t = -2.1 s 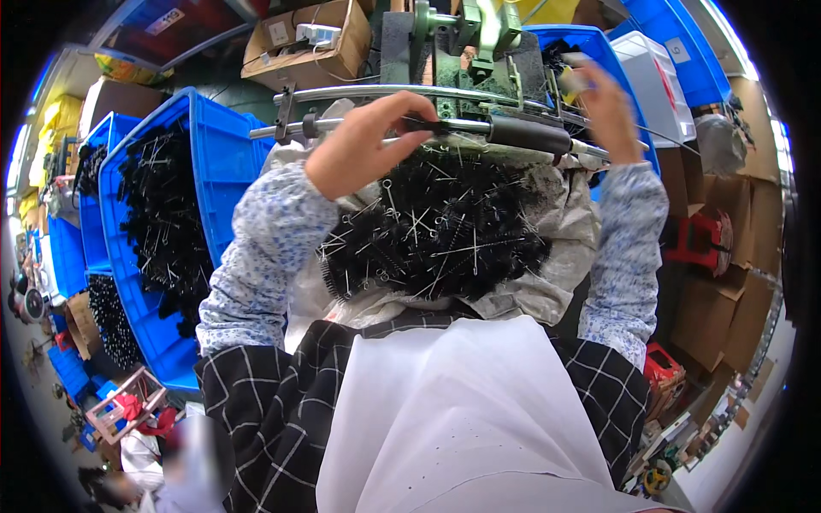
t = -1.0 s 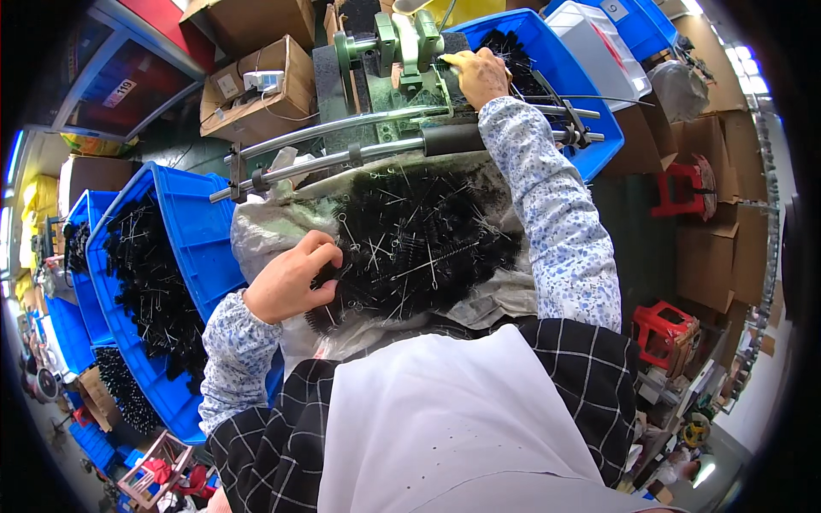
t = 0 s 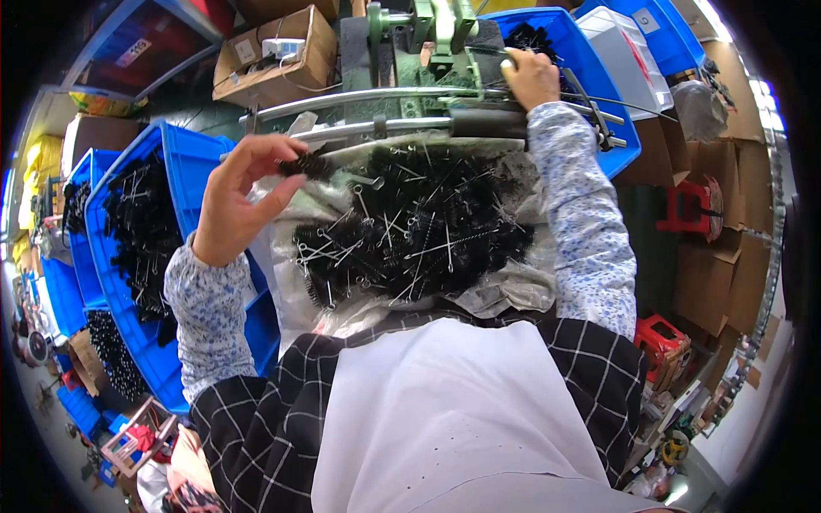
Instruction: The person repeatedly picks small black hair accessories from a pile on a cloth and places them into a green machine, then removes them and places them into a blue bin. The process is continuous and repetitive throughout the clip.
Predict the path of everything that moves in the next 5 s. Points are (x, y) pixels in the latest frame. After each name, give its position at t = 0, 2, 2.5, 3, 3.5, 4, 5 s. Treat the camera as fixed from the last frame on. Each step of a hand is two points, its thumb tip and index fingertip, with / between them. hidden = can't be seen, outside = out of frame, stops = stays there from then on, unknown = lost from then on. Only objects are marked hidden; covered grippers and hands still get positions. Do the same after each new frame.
sliding metal carriage with black grip: (490, 123) (457, 124) (481, 123) (488, 124) (488, 124) (488, 124) (427, 126)
small black wire brush: (317, 168) (457, 46) (481, 51) hidden hidden hidden hidden
small black wire brush: hidden (346, 185) (337, 173) (385, 154) (487, 53) (473, 48) (435, 47)
small black wire brush: hidden hidden hidden hidden hidden (325, 244) (308, 214)
left hand: (300, 185)/(293, 157) (340, 203)/(343, 173) (317, 188)/(323, 164) (363, 168)/(366, 147) (315, 231)/(319, 199) (320, 253)/(323, 228) (311, 228)/(311, 202)
right hand: (501, 61)/(505, 52) (478, 63)/(481, 51) (499, 62)/(502, 57) (540, 51)/(546, 35) (496, 67)/(490, 55) (490, 59)/(484, 49) (454, 61)/(458, 49)

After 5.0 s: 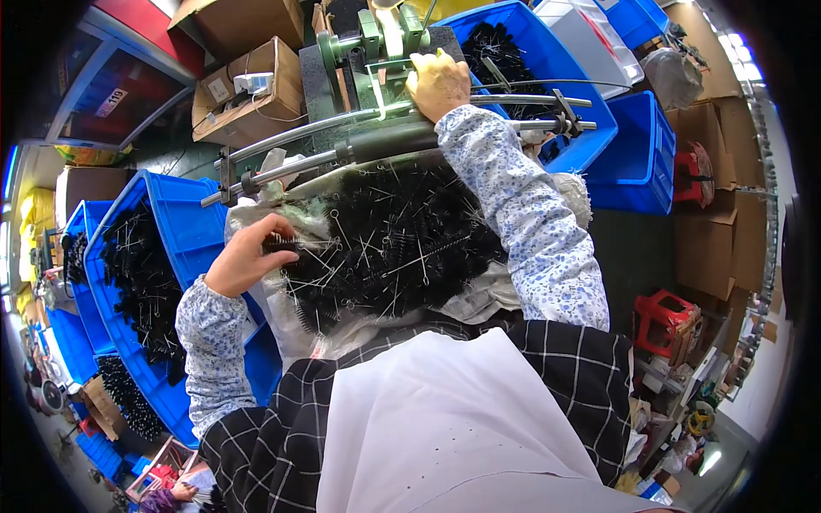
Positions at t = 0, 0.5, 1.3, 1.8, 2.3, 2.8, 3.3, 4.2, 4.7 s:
sliding metal carriage with black grip: (395, 142) (460, 130) (451, 131) (451, 131) (451, 131) (427, 136) (442, 132) (448, 132) (448, 132)
small black wire brush: (391, 63) (453, 56) hidden hidden hidden hidden hidden hidden hidden
small black wire brush: (289, 245) (253, 209) (431, 59) (435, 60) (431, 57) (418, 58) (433, 58) hidden hidden
small black wire brush: hidden hidden hidden hidden hidden (297, 265) (298, 256) (306, 172) (432, 59)
left hand: (293, 258)/(290, 233) (241, 225)/(252, 202) (311, 270)/(307, 229) (297, 284)/(297, 262) (281, 277)/(278, 264) (292, 276)/(289, 259) (290, 266)/(290, 247) (297, 189)/(292, 155) (294, 274)/(294, 252)
right hand: (412, 74)/(414, 61) (473, 57)/(467, 51) (447, 72)/(443, 60) (453, 65)/(447, 58) (443, 63)/(438, 51) (438, 70)/(441, 59) (450, 69)/(452, 55) (325, 183)/(317, 155) (448, 66)/(446, 59)

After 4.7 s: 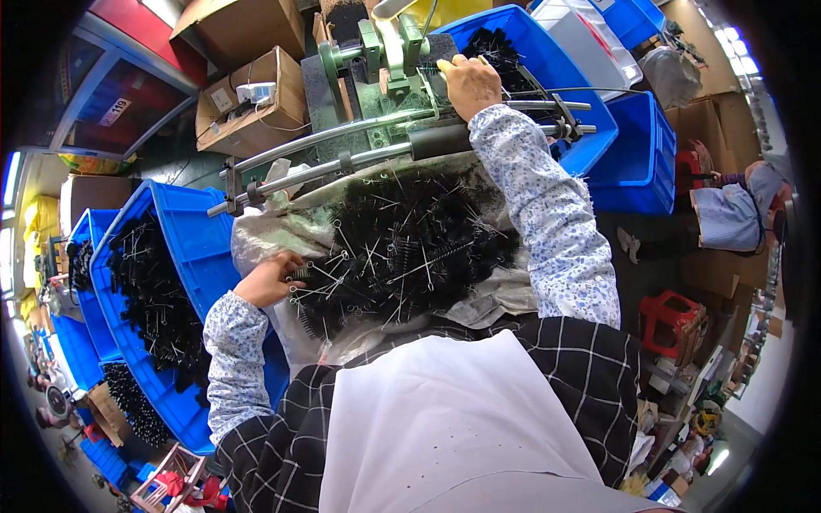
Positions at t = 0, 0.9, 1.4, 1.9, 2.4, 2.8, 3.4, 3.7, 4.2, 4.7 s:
sliding metal carriage with black grip: (445, 140) (439, 142) (434, 143) (451, 140) (451, 140) (451, 140) (450, 139) (425, 144) (441, 141) (447, 141)
small black wire brush: (303, 273) (266, 227) (271, 201) (326, 168) (431, 64) (429, 67) (437, 65) (417, 67) (434, 67) hidden
small black wire brush: hidden hidden hidden hidden hidden (312, 263) (285, 222) (291, 209) (280, 194) (350, 167)
left hand: (300, 284)/(299, 262) (268, 234)/(261, 216) (263, 215)/(259, 192) (319, 182)/(316, 159) (304, 246)/(311, 210) (311, 276)/(317, 251) (286, 236)/(278, 214) (289, 224)/(281, 201) (272, 208)/(273, 185) (334, 182)/(334, 160)
right hand: (446, 73)/(443, 67) (444, 80)/(449, 67) (445, 77)/(448, 70) (519, 46)/(520, 35) (448, 76)/(441, 66) (447, 73)/(440, 64) (451, 77)/(455, 57) (437, 81)/(438, 62) (452, 76)/(454, 62) (522, 47)/(520, 34)

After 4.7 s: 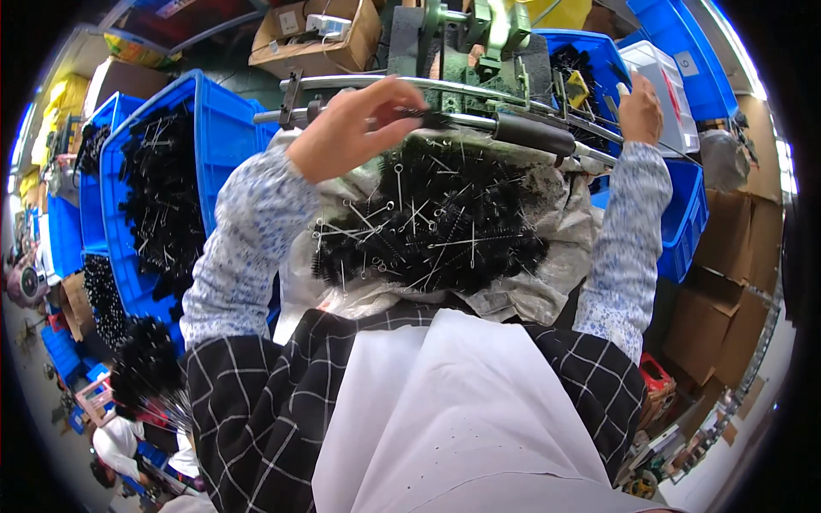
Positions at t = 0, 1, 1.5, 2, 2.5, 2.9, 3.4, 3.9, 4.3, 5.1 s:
sliding metal carriage with black grip: (534, 133) (534, 133) (505, 127) (517, 128) (527, 131) (527, 131) (527, 131) (528, 130) (481, 120) (545, 131)
small black wire brush: (432, 119) (514, 55) (510, 56) (521, 58) hidden hidden hidden hidden hidden hidden
small black wire brush: hidden (382, 198) (340, 153) (338, 118) (448, 116) (525, 66) (518, 58) (531, 61) (484, 50) (607, 68)
small black wire brush: hidden hidden hidden hidden hidden hidden (399, 187) (370, 177) (341, 115) (445, 111)
left hand: (411, 128)/(417, 106) (376, 208)/(382, 188) (326, 166)/(335, 142) (325, 133)/(329, 108) (434, 124)/(439, 106) (392, 157)/(410, 130) (391, 199)/(408, 185) (368, 188)/(377, 166) (343, 130)/(351, 110) (434, 122)/(447, 102)
right hand: (612, 77)/(614, 65) (530, 66)/(523, 53) (525, 75)/(530, 59) (534, 76)/(540, 63) (586, 72)/(588, 61) (530, 80)/(526, 69) (532, 68)/(527, 57) (540, 78)/(551, 62) (500, 66)/(506, 57) (602, 72)/(601, 63)

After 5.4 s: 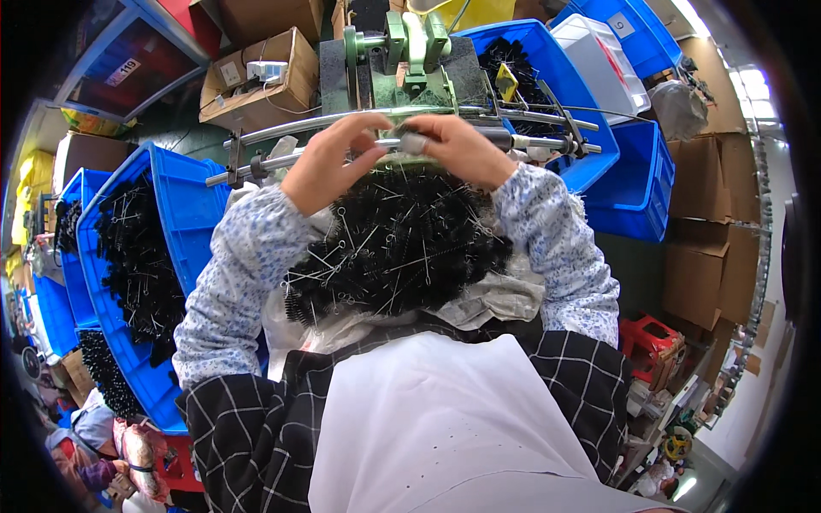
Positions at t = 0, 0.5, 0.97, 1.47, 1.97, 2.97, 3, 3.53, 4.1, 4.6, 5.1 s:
sliding metal carriage with black grip: (477, 137) (477, 137) (477, 137) (463, 139) (406, 143) (482, 138) (482, 138) (482, 138) (463, 138) (401, 141) (471, 140)
small black wire brush: (399, 131) (442, 66) (444, 65) (457, 68) (409, 66) hidden hidden hidden hidden hidden hidden
small black wire brush: hidden hidden (317, 197) (308, 187) (320, 156) (395, 130) (391, 133) (448, 66) (458, 67) (410, 65) (468, 68)
small black wire brush: hidden hidden hidden hidden hidden hidden hidden hidden (297, 182) (318, 146) (356, 137)
left hand: (373, 159)/(381, 135) (344, 217)/(349, 198) (311, 204)/(309, 187) (306, 196)/(305, 175) (307, 169)/(309, 145) (387, 146)/(386, 125) (382, 151)/(382, 129) (329, 225)/(339, 209) (303, 193)/(296, 172) (313, 162)/(311, 140) (340, 152)/(344, 129)
right hand: (413, 135)/(405, 124) (461, 73)/(451, 65) (461, 73)/(453, 64) (470, 82)/(481, 63) (426, 80)/(431, 66) (417, 131)/(408, 116) (417, 133)/(408, 118) (469, 74)/(461, 65) (474, 82)/(480, 64) (427, 78)/(432, 68) (492, 69)/(483, 63)

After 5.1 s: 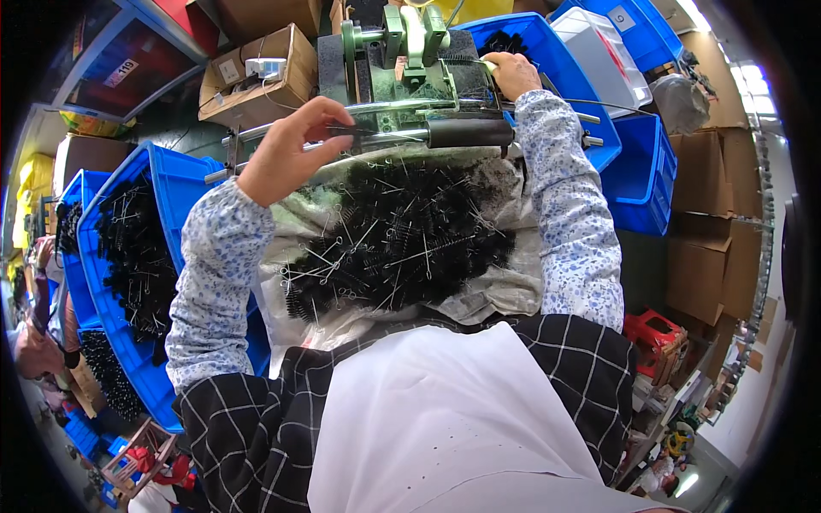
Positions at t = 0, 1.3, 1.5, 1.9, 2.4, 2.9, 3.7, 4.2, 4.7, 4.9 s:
sliding metal carriage with black grip: (471, 133) (460, 134) (462, 134) (406, 136) (469, 132) (457, 133) (457, 133) (458, 132) (430, 133) (468, 132)
small black wire brush: (354, 131) (440, 56) (457, 61) (408, 61) (465, 60) hidden hidden hidden hidden hidden
small black wire brush: hidden hidden hidden (361, 207) (324, 152) (410, 119) (449, 60) (453, 60) (427, 59) (463, 61)
small black wire brush: hidden hidden hidden hidden hidden hidden (353, 206) (314, 172) (322, 159) (323, 132)
left hand: (339, 146)/(342, 123) (366, 207)/(366, 196) (350, 221)/(349, 207) (358, 218)/(355, 205) (317, 162)/(316, 140) (410, 134)/(407, 113) (349, 215)/(349, 200) (309, 177)/(306, 158) (312, 163)/(311, 143) (314, 146)/(311, 125)
right hand: (491, 62)/(481, 56) (460, 63)/(455, 51) (473, 75)/(481, 56) (429, 71)/(432, 65) (487, 60)/(484, 54) (438, 110)/(432, 100) (469, 67)/(460, 57) (469, 75)/(474, 60) (450, 70)/(454, 61) (484, 60)/(483, 56)

